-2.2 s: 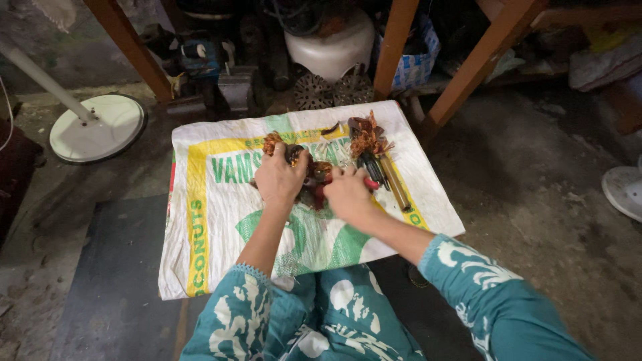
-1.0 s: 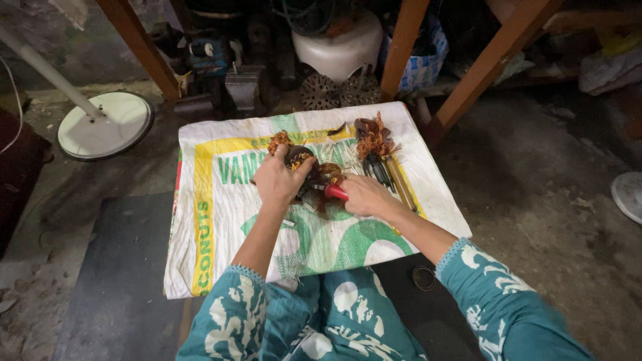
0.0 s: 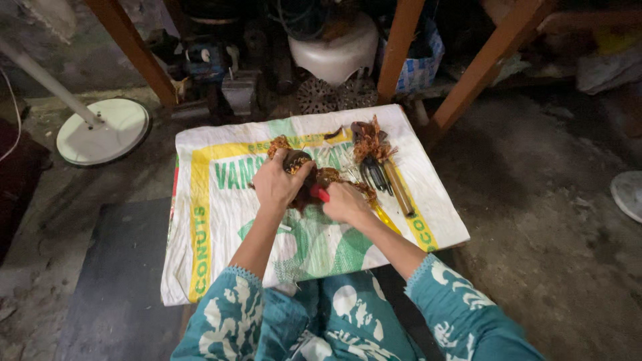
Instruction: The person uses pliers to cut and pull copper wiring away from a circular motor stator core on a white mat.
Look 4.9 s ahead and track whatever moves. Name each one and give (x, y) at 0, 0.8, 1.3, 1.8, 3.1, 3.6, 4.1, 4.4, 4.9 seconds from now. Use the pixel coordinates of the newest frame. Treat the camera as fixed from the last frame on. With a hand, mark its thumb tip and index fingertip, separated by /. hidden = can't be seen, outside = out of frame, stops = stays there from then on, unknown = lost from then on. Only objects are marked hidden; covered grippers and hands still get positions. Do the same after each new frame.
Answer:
red-handled cutting pliers: (323, 196) (374, 173) (385, 167) (336, 186) (329, 189) (328, 189) (328, 188) (327, 189) (320, 195)
left hand: (313, 163)/(291, 154) (302, 155)/(277, 148) (300, 153)/(278, 147) (306, 156)/(278, 146) (317, 164)/(292, 152) (297, 147)/(287, 147) (294, 148)/(287, 151) (295, 148)/(286, 151) (290, 150)/(286, 149)
right hand: (331, 202)/(332, 203) (373, 185)/(382, 181) (385, 186)/(391, 174) (336, 200)/(339, 184) (333, 203)/(335, 196) (332, 204)/(334, 199) (328, 199)/(333, 190) (328, 201)/(333, 194) (337, 209)/(333, 204)

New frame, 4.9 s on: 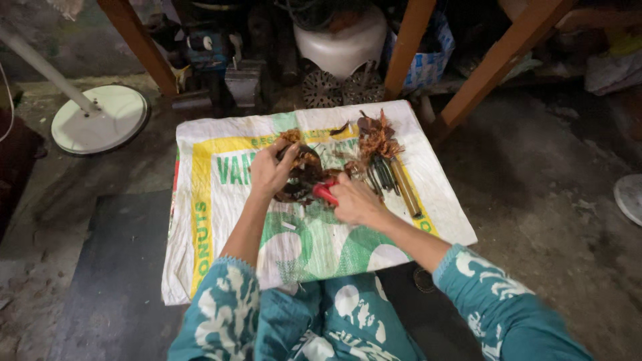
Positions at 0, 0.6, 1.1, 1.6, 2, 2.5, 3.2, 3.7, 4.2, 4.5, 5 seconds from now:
red-handled cutting pliers: (328, 193) (337, 195) (334, 197) (344, 188) (342, 177) (334, 190) (365, 194) (374, 187) (342, 186) (337, 177) (335, 180)
left hand: (299, 146)/(295, 144) (290, 147)/(289, 142) (284, 143)/(280, 143) (292, 141)/(285, 142) (303, 144)/(294, 149) (294, 144)/(288, 144) (290, 141)/(285, 146) (293, 142)/(285, 146) (296, 141)/(287, 144) stops
right hand: (345, 207)/(341, 202) (352, 209)/(331, 199) (346, 208)/(340, 199) (338, 201)/(347, 181) (326, 194)/(335, 174) (347, 203)/(343, 196) (375, 208)/(373, 202) (383, 212)/(381, 200) (341, 199)/(346, 187) (332, 193)/(337, 177) (327, 193)/(334, 184)

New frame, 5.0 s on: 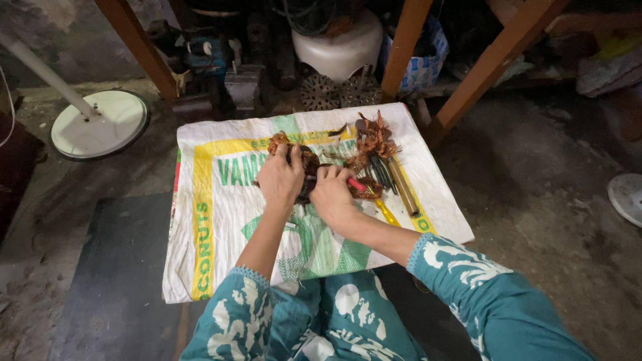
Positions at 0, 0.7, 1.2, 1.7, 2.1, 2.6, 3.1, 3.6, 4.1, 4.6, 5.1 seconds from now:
round motor stator with copper windings: (301, 171) (299, 172) (300, 170) (291, 173) (285, 177) (301, 170) (303, 173) (304, 171) (302, 172) (301, 173) (295, 176)
red-handled cutting pliers: (332, 183) (333, 193) (331, 193) (335, 198) (336, 200) (345, 199) (352, 191) (339, 179) (334, 175) (328, 190) (336, 197)
loose tangle of copper wire: (331, 179) (331, 179) (336, 176) (334, 176) (322, 172) (358, 181) (358, 181) (358, 181) (358, 181) (337, 172) (349, 172)
left hand: (296, 147)/(287, 151) (300, 147)/(292, 150) (314, 157)/(298, 154) (283, 147)/(285, 150) (262, 153)/(267, 154) (293, 144)/(288, 148) (293, 145)/(288, 153) (296, 145)/(291, 155) (296, 148)/(291, 155) (297, 150)/(291, 157) (304, 161)/(291, 151)
right hand: (324, 195)/(332, 187) (346, 203)/(344, 201) (345, 206)/(343, 206) (350, 211)/(348, 208) (345, 213)/(345, 209) (352, 215)/(348, 204) (361, 212)/(361, 195) (343, 206)/(345, 191) (325, 189)/(331, 180) (343, 204)/(341, 196) (350, 208)/(346, 204)

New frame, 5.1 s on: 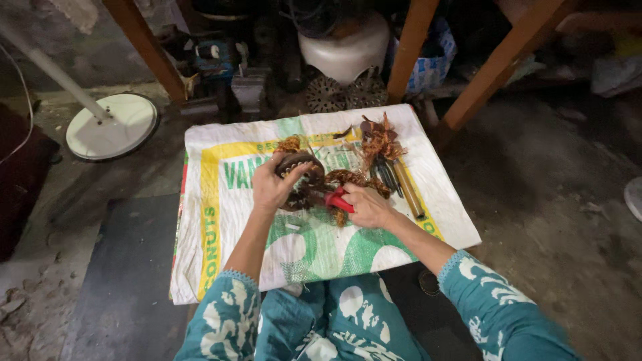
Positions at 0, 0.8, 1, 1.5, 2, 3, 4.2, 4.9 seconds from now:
red-handled cutting pliers: (340, 201) (335, 201) (333, 203) (342, 211) (346, 209) (339, 180) (340, 194) (343, 196)
loose tangle of copper wire: (345, 182) (351, 184) (351, 184) (351, 184) (351, 184) (351, 184) (329, 180) (333, 171)
left hand: (308, 165)/(294, 155) (309, 161)/(294, 156) (316, 164)/(295, 160) (317, 166)/(299, 158) (321, 168)/(297, 160) (323, 167)/(301, 160) (301, 155)/(295, 155) (290, 165)/(284, 158)
right hand: (355, 211)/(350, 207) (346, 216)/(347, 211) (334, 216)/(337, 210) (354, 228)/(352, 218) (348, 229)/(347, 209) (337, 202)/(339, 186) (357, 207)/(356, 204) (353, 213)/(355, 207)

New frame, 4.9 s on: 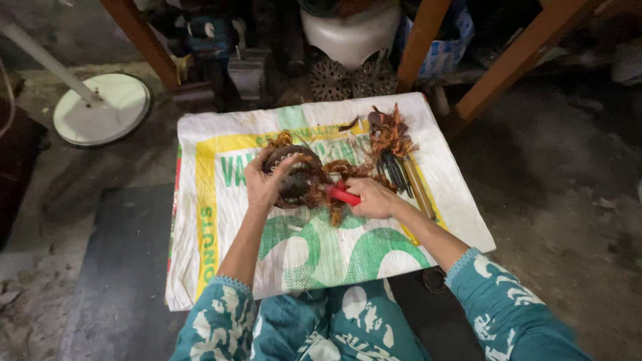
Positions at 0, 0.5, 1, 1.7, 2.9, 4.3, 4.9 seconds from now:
round motor stator with copper windings: (293, 175) (283, 173) (300, 175) (303, 176) (287, 177) (278, 177) (277, 178)
red-handled cutting pliers: (344, 194) (336, 194) (341, 195) (328, 208) (345, 192) (351, 187) (350, 187)
loose tangle of copper wire: (338, 178) (334, 174) (323, 170) stops
left hand: (289, 161)/(283, 153) (284, 152)/(280, 146) (312, 161)/(293, 153) (319, 167)/(297, 160) (286, 159)/(273, 151) (246, 169)/(250, 162) (245, 170)/(250, 161)
right hand: (354, 211)/(357, 205) (349, 213)/(347, 209) (348, 207)/(353, 200) (320, 224)/(324, 220) (362, 208)/(360, 190) (362, 213)/(364, 198) (362, 213)/(362, 196)

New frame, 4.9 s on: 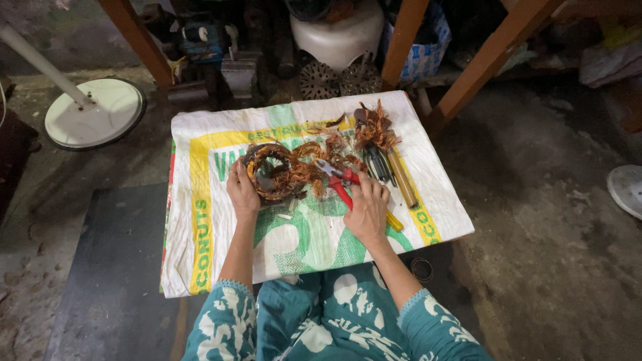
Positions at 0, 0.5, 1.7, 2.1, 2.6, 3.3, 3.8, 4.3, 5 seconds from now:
red-handled cutting pliers: (342, 180) (343, 180) (348, 179) (344, 187) (360, 183) stops
yellow-handled screwdriver: (389, 217) (389, 217) (332, 245) (338, 241) stops
right hand: (353, 205)/(354, 189) (354, 206)/(355, 190) (335, 182)/(340, 176) (328, 190)/(341, 181) (343, 181)/(347, 176) stops

